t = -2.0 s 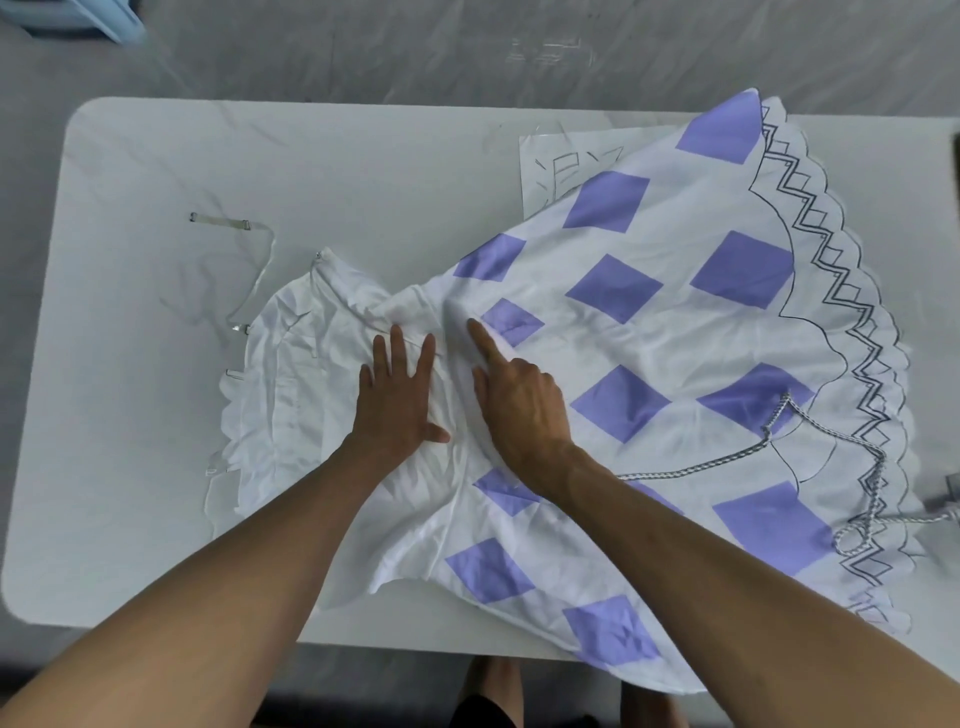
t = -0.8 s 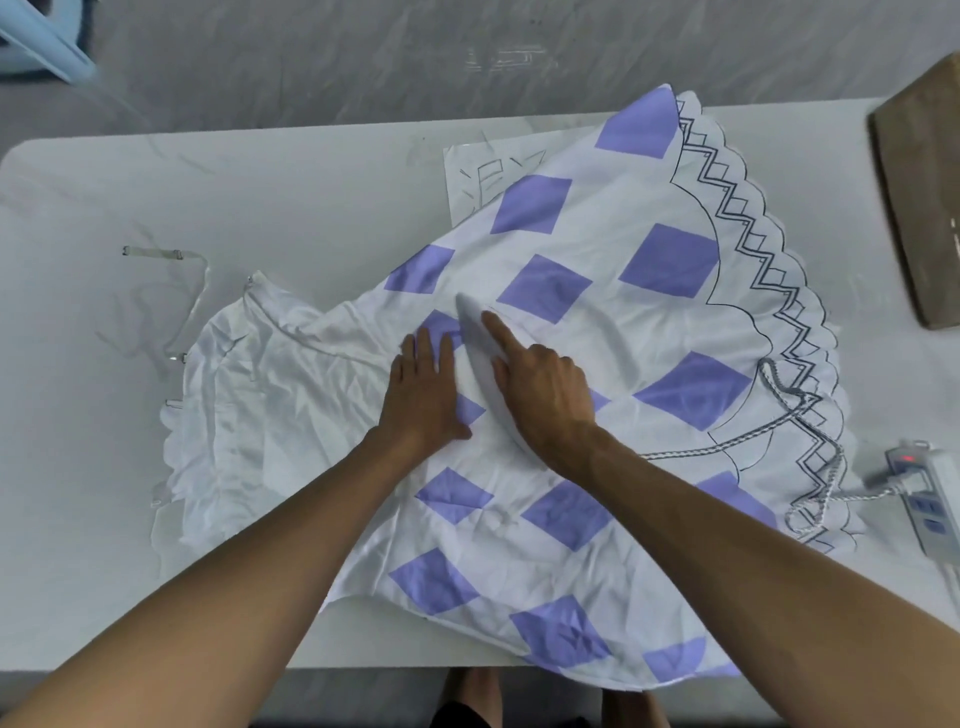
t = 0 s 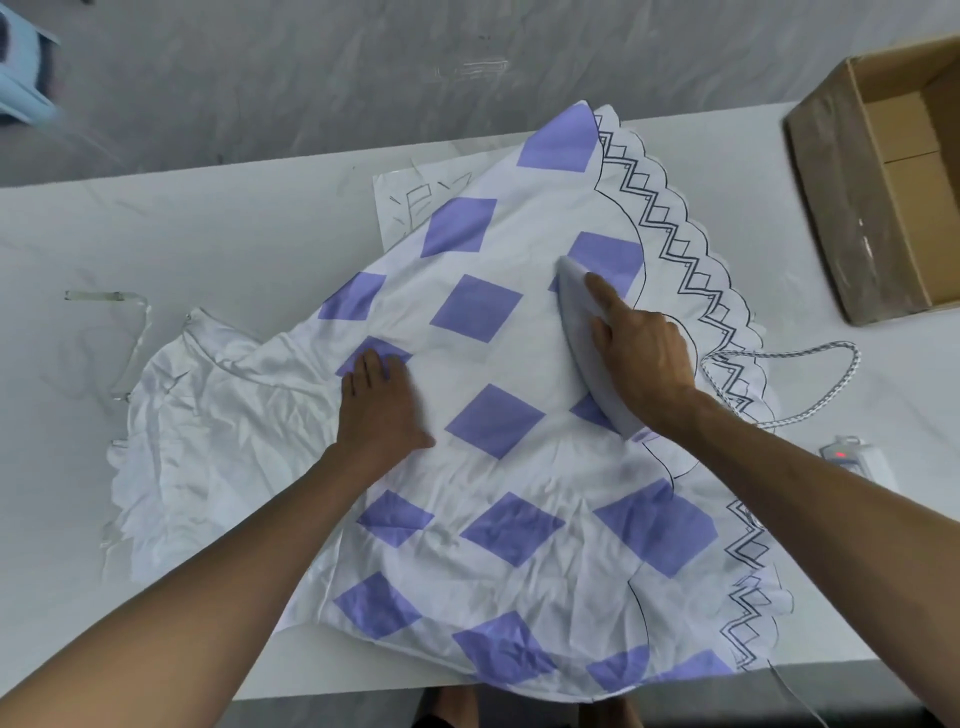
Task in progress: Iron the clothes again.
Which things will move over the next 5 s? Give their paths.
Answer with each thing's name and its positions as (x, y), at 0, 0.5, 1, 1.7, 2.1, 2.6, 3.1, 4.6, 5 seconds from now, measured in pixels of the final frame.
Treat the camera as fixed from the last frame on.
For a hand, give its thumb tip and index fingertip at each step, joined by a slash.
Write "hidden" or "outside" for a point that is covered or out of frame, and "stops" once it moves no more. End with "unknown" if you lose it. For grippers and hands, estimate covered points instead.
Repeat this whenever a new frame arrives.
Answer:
white electric iron: (600, 348) (603, 343) (719, 315) (702, 325) (717, 328) (434, 502) (365, 531) (363, 541) (499, 519)
left hand: (439, 433)/(395, 348) (500, 418)/(462, 332) (502, 410)/(469, 329) (515, 405)/(484, 333) (485, 411)/(466, 355) (360, 510)/(346, 429) (346, 526)/(329, 441) (337, 515)/(332, 464) (326, 511)/(330, 467)
right hand: (592, 317)/(584, 273) (608, 308)/(598, 265) (724, 280)/(726, 234) (715, 289)/(715, 248) (729, 293)/(735, 247) (425, 472)/(418, 416) (372, 514)/(360, 462) (369, 518)/(362, 466) (513, 496)/(513, 444)

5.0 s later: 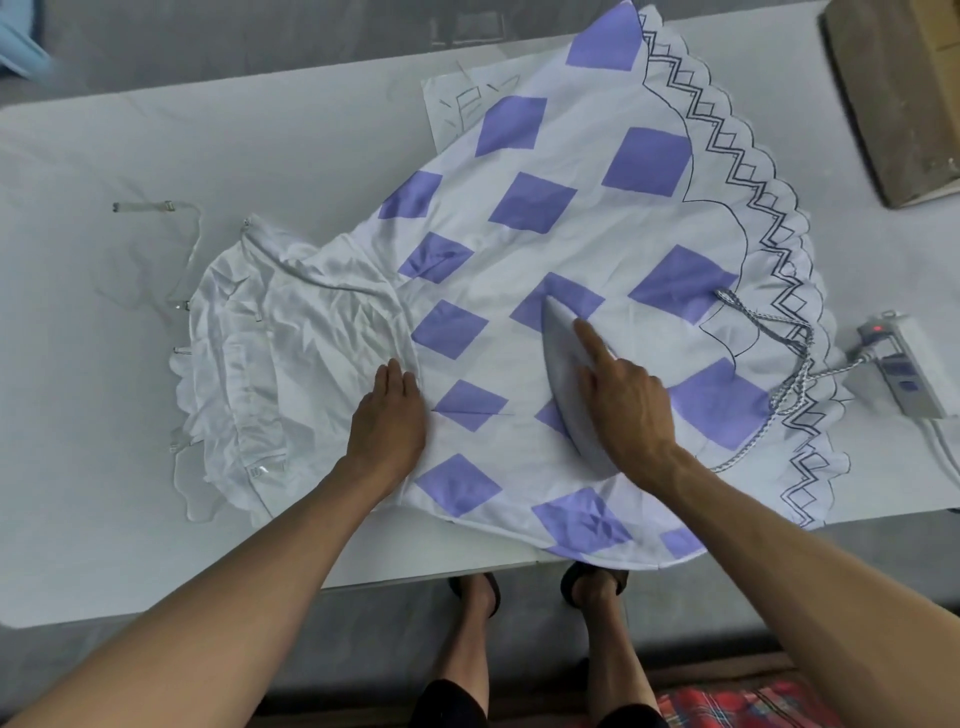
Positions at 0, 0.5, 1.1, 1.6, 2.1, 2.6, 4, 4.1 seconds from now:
white electric iron: (579, 386) (595, 386) (657, 383) (724, 374) (775, 368) (851, 340) (745, 330) (743, 346)
left hand: (400, 400)/(399, 362) (493, 402)/(477, 342) (483, 406)/(462, 346) (542, 394)/(539, 342) (631, 393)/(608, 317) (630, 394)/(606, 319) (612, 368)/(592, 296) (610, 370)/(590, 299)
right hand: (593, 361)/(590, 314) (606, 365)/(607, 314) (669, 358)/(667, 311) (725, 358)/(728, 308) (790, 345)/(789, 296) (871, 312)/(881, 268) (756, 307)/(755, 260) (750, 318)/(748, 272)

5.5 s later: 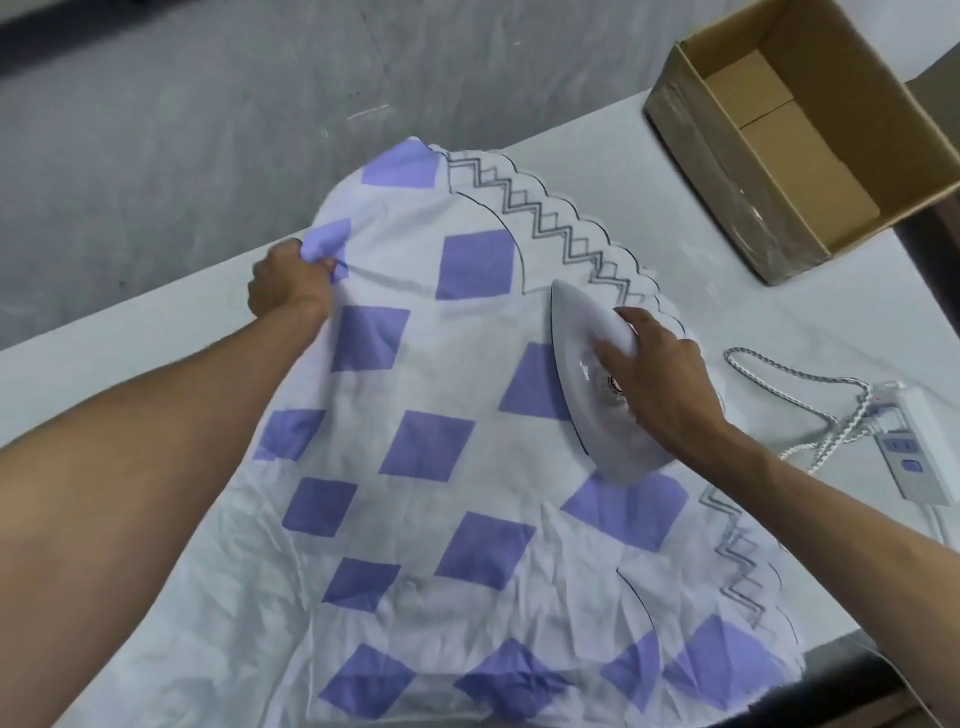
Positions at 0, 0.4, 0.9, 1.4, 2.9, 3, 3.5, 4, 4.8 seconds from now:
white electric iron: (606, 381) (603, 405) (511, 615) (330, 705) (376, 654) (414, 639) (355, 695) (514, 632) (331, 689)
white dress with purple diamonds: (458, 473) (433, 460) (434, 461) (420, 470) stops
left hand: (329, 263)/(305, 261) (395, 400)/(358, 357) (328, 661)/(303, 598) (312, 661)/(279, 594) (281, 676)/(260, 602) (278, 677)/(259, 602) (331, 653)/(307, 584) (337, 644)/(313, 579) (296, 672)/(274, 607)
right hand: (603, 338)/(609, 315) (600, 363)/(603, 336) (488, 579)/(475, 516) (313, 664)/(298, 600) (393, 627)/(374, 567) (422, 616)/(413, 555) (369, 665)/(355, 602) (521, 607)/(519, 545) (335, 667)/(317, 606)

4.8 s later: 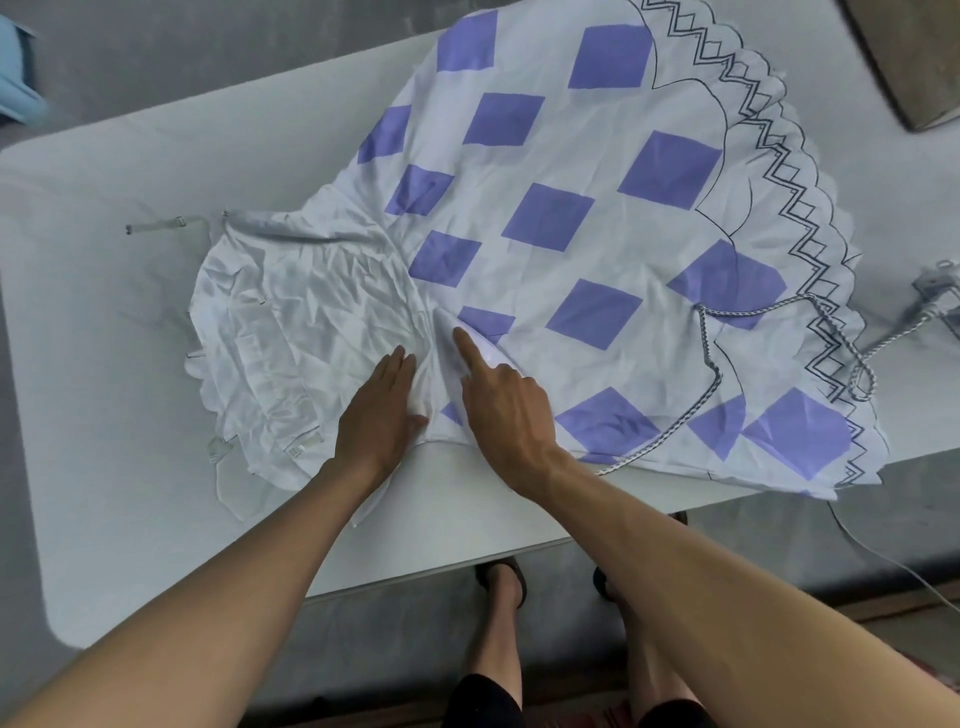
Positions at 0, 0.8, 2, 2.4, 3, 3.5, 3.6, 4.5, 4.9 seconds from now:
white electric iron: (473, 390) (721, 365) (883, 398) (769, 415) (876, 393) (650, 336) (680, 325) (770, 295) (890, 288)
left hand: (419, 407)/(405, 351) (456, 390)/(438, 339) (557, 380)/(551, 320) (631, 414)/(615, 330) (617, 400)/(607, 339) (577, 379)/(551, 295) (574, 380)/(548, 298) (627, 339)/(612, 278) (630, 325)/(617, 287)
right hand: (479, 373)/(469, 320) (733, 339)/(735, 287) (897, 371)/(899, 319) (776, 399)/(767, 345) (889, 364)/(885, 311) (663, 316)/(644, 265) (682, 306)/(668, 258) (785, 276)/(780, 226) (899, 261)/(903, 213)

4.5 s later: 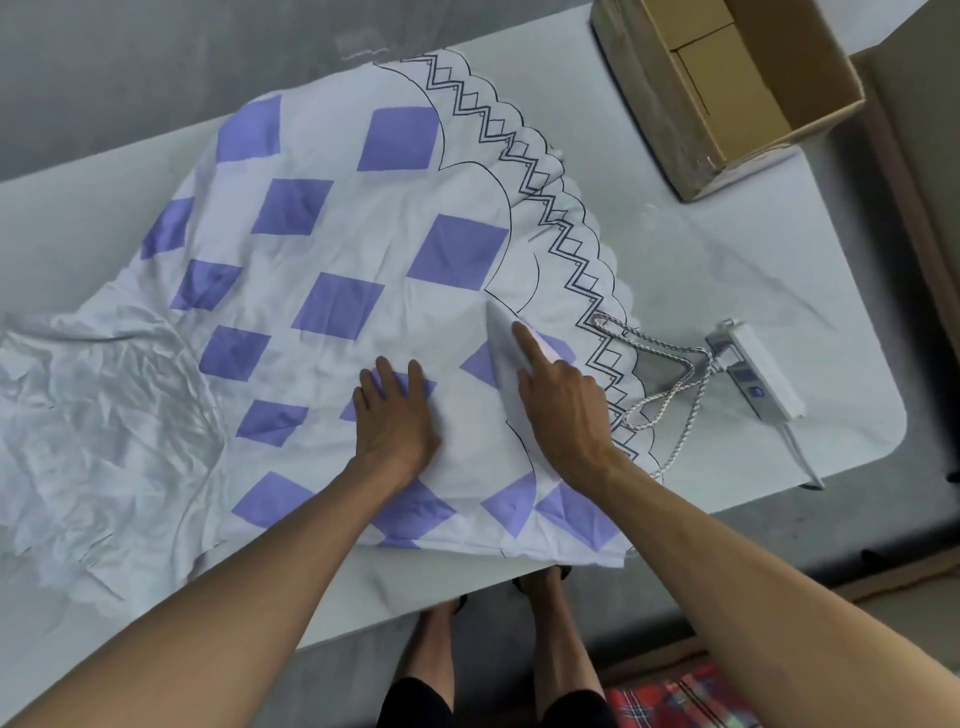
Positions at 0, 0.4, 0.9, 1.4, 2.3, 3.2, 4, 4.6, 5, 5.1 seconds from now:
white electric iron: (525, 384) (637, 370) (502, 406) (561, 375) (148, 465) (161, 481) (137, 508) (197, 482) (159, 470) (140, 458)
white dress with purple diamonds: (342, 345) (342, 345) (342, 345) (342, 345) (342, 345) (342, 345) (342, 345) (317, 338) (303, 346) (309, 341)
left hand: (426, 418)/(408, 359) (424, 406)/(412, 368) (399, 425)/(386, 370) (383, 434)/(371, 394) (106, 574)/(46, 530) (270, 567)/(266, 520) (257, 578)/(256, 552) (61, 554)/(60, 568) (90, 597)/(73, 603) (132, 588)/(108, 608)
right hand: (536, 366)/(530, 317) (641, 345)/(644, 298) (496, 387)/(486, 338) (548, 354)/(556, 301) (138, 488)/(150, 451) (159, 501)/(153, 467) (132, 516)/(127, 474) (211, 496)/(202, 464) (170, 476)/(162, 439) (137, 469)/(144, 426)

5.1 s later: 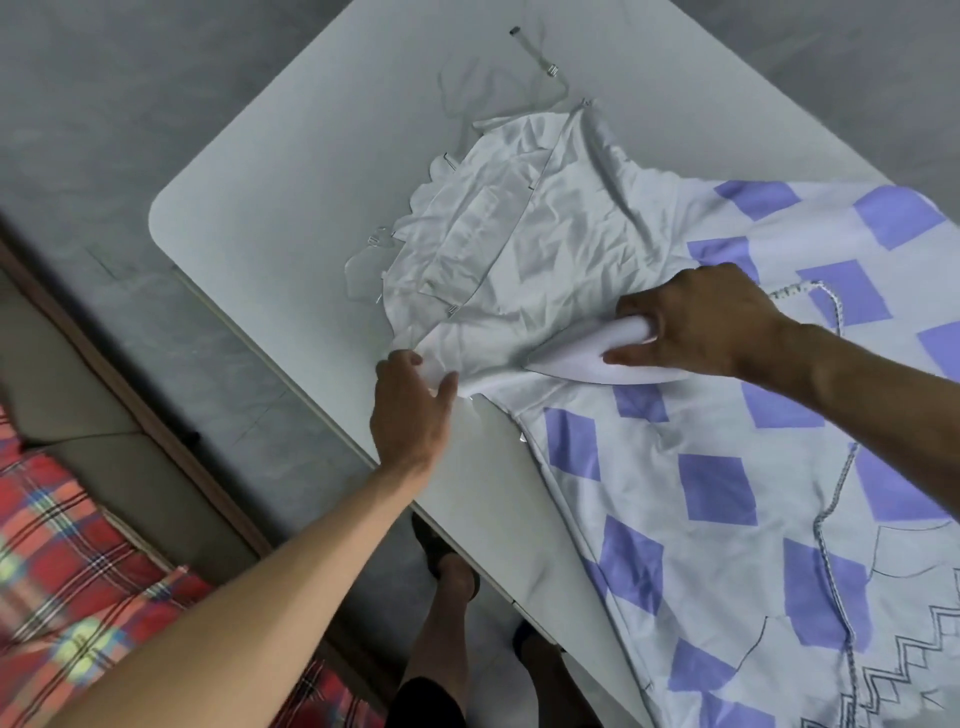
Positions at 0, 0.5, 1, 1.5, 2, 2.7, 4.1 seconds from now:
white electric iron: (615, 350) (698, 344) (692, 307) (672, 275) (680, 253) (662, 236) (640, 199)
white dress with purple diamonds: (735, 393) (758, 398) (768, 411) (747, 386) (744, 381) (753, 367) (752, 341)
left hand: (448, 377)/(418, 366) (406, 355)/(401, 349) (535, 221)/(508, 209) (527, 186)/(522, 185) (611, 107)/(594, 111) (565, 126)/(588, 80) (588, 129)/(573, 138)
right hand: (610, 357)/(645, 336) (677, 297)/(721, 314) (703, 247)/(719, 290) (687, 222)/(694, 271) (708, 205)/(702, 249) (679, 179)/(680, 230) (667, 146)/(670, 197)

